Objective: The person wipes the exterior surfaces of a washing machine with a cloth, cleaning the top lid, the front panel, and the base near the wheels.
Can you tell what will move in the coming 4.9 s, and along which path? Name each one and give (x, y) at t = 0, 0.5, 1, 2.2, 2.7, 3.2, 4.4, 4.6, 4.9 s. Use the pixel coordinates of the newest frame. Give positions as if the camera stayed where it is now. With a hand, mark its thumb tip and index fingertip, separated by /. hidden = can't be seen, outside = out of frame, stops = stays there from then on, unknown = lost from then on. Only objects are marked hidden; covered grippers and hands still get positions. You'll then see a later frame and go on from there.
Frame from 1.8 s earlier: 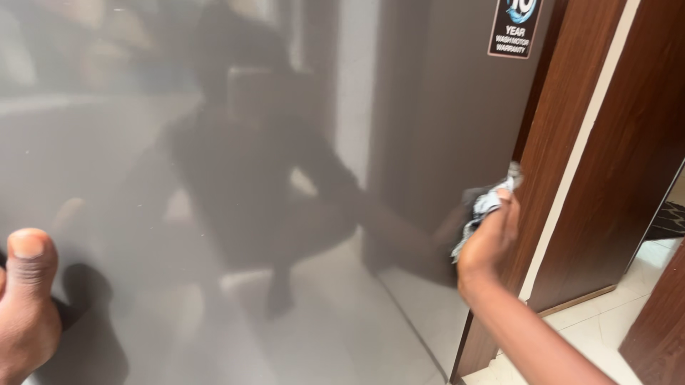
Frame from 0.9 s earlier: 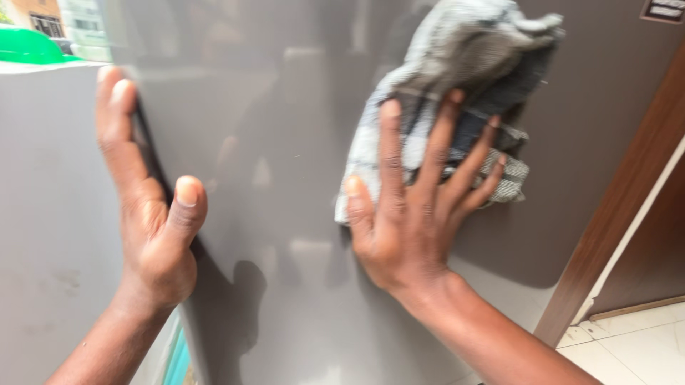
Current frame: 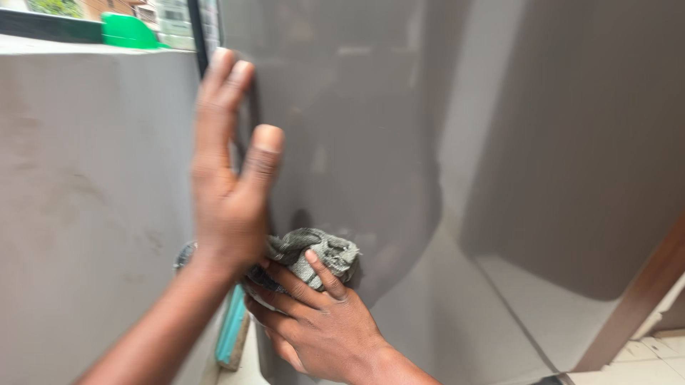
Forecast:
grey-green checked cloth: (308, 255) (539, 212) (648, 246) (314, 292) (537, 221) (595, 318) (286, 332) (338, 323) (410, 330)
left hand: (276, 135)/(244, 72) (300, 188)/(248, 127) (294, 202)/(245, 151) (285, 241)/(247, 184) (302, 238)/(247, 201) (296, 262)/(242, 224) (287, 300)/(243, 249) (296, 308)/(245, 259) (295, 307)/(241, 260)
right hand: (281, 335)/(256, 297) (463, 283)/(480, 227) (626, 245)/(673, 223) (281, 372)/(270, 343) (471, 276)/(510, 219) (591, 313)/(617, 301) outside outside/(303, 379) outside/(399, 368)

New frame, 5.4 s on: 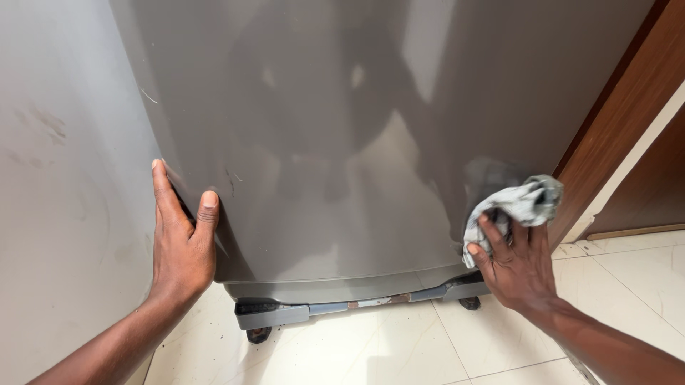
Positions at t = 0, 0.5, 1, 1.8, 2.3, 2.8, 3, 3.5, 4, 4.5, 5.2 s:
grey-green checked cloth: (514, 205) (491, 257) (421, 285) (268, 292) (309, 299) (395, 291) (434, 285) (488, 280) (410, 285) (255, 297) (387, 284)
left hand: (212, 194)/(151, 165) (236, 239)/(176, 214) (241, 242)/(182, 221) (201, 229)/(191, 219) (199, 232)/(191, 224) (194, 231)/(185, 224) (195, 231)/(185, 224) (195, 232)/(184, 225) (198, 232)/(184, 221) (201, 229)/(195, 223) (201, 228)/(187, 220)
right hand: (470, 248)/(476, 213) (489, 259)/(505, 253) (393, 277)/(426, 274) (272, 332)/(244, 319) (360, 317)/(342, 312) (451, 309)/(425, 306) (493, 312)/(465, 304) (492, 285)/(521, 264) (387, 288)/(427, 271) (258, 352)/(235, 322) (419, 314)/(389, 302)

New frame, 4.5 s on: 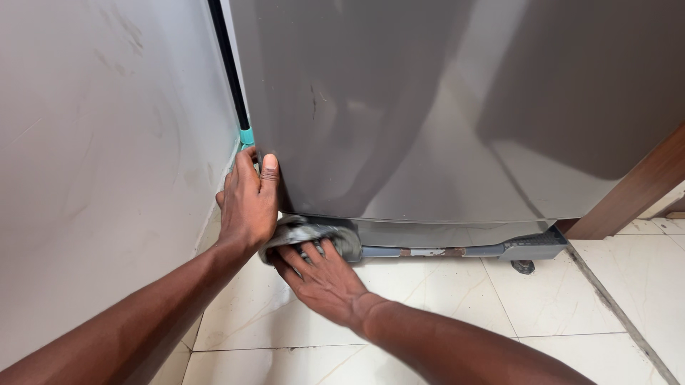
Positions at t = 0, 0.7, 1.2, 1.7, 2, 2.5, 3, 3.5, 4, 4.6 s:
grey-green checked cloth: (312, 233) (446, 236) (410, 105) (301, 193) (471, 118) (579, 70) (513, 164) (583, 201) (372, 174) (338, 22)
left hand: (270, 158)/(260, 153) (272, 157)/(254, 150) (252, 139)/(250, 131) (244, 72)/(229, 61) (284, 61)/(192, 8) (308, 75)/(227, 24) (306, 81)/(226, 29) (304, 83)/(225, 30) (289, 78)/(234, 21) outside
right hand: (314, 284)/(293, 255) (478, 268)/(447, 253) (391, 195)/(350, 151) (328, 233)/(300, 221) (450, 181)/(433, 144) (508, 143)/(524, 95) (501, 211)/(485, 191) (520, 211)/(569, 188) (366, 232)/(339, 203) (328, 134)/(313, 73)

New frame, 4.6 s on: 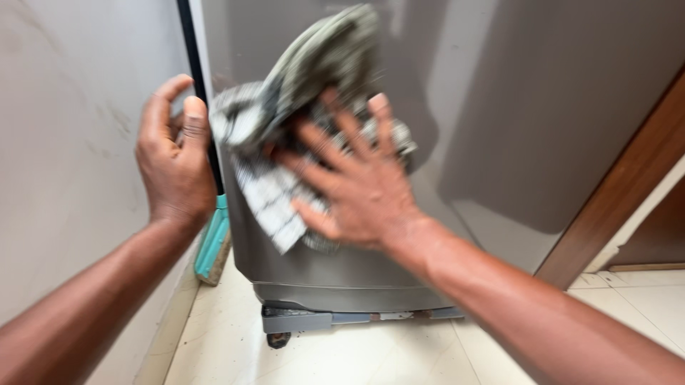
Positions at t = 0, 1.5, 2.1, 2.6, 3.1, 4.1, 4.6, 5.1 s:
grey-green checked cloth: (305, 118) (284, 72) outside (631, 82) outside outside outside outside
left hand: (200, 103)/(189, 83) (152, 71)/(204, 74) (211, 15)/outside (253, 12)/outside (239, 9)/outside outside outside outside
right hand: (296, 208)/(283, 156) (255, 170)/(237, 103) (352, 109)/(381, 24) (613, 76)/(677, 65) (357, 25)/outside outside outside outside

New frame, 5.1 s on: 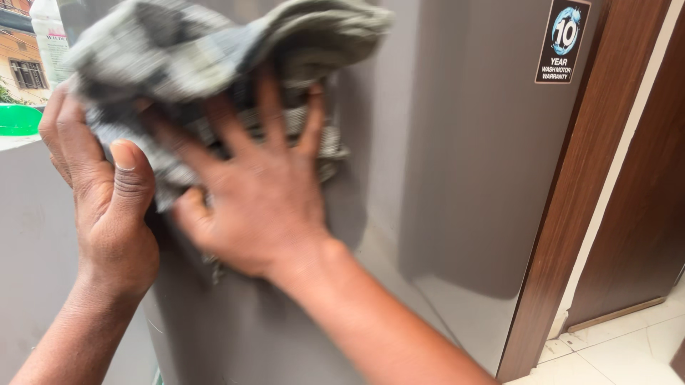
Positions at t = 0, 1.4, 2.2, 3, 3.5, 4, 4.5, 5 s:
grey-green checked cloth: (225, 80) (413, 101) (345, 134) outside outside outside outside outside
left hand: (132, 148)/(82, 77) (181, 160)/(122, 96) (150, 171)/(120, 106) (156, 62)/outside outside outside outside outside
right hand: (182, 193)/(152, 113) (328, 125)/(378, 62) (294, 212)/(303, 147) (163, 46)/outside (434, 17)/outside outside outside outside

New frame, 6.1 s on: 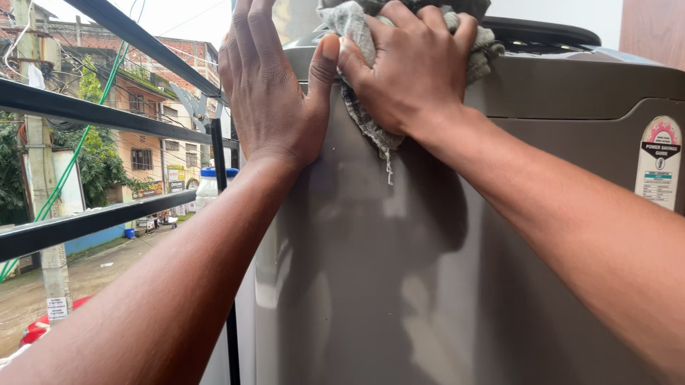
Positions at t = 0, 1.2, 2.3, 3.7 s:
grey-green checked cloth: (391, 43) (515, 64) (398, 47) (557, 78)
left hand: (332, 47)/outside (336, 66)/(311, 28) (308, 55)/(302, 37) (301, 64)/(289, 49)
right hand: (343, 49)/(368, 26) (510, 52)/(535, 60) (340, 86)/(364, 34) (515, 59)/(544, 59)

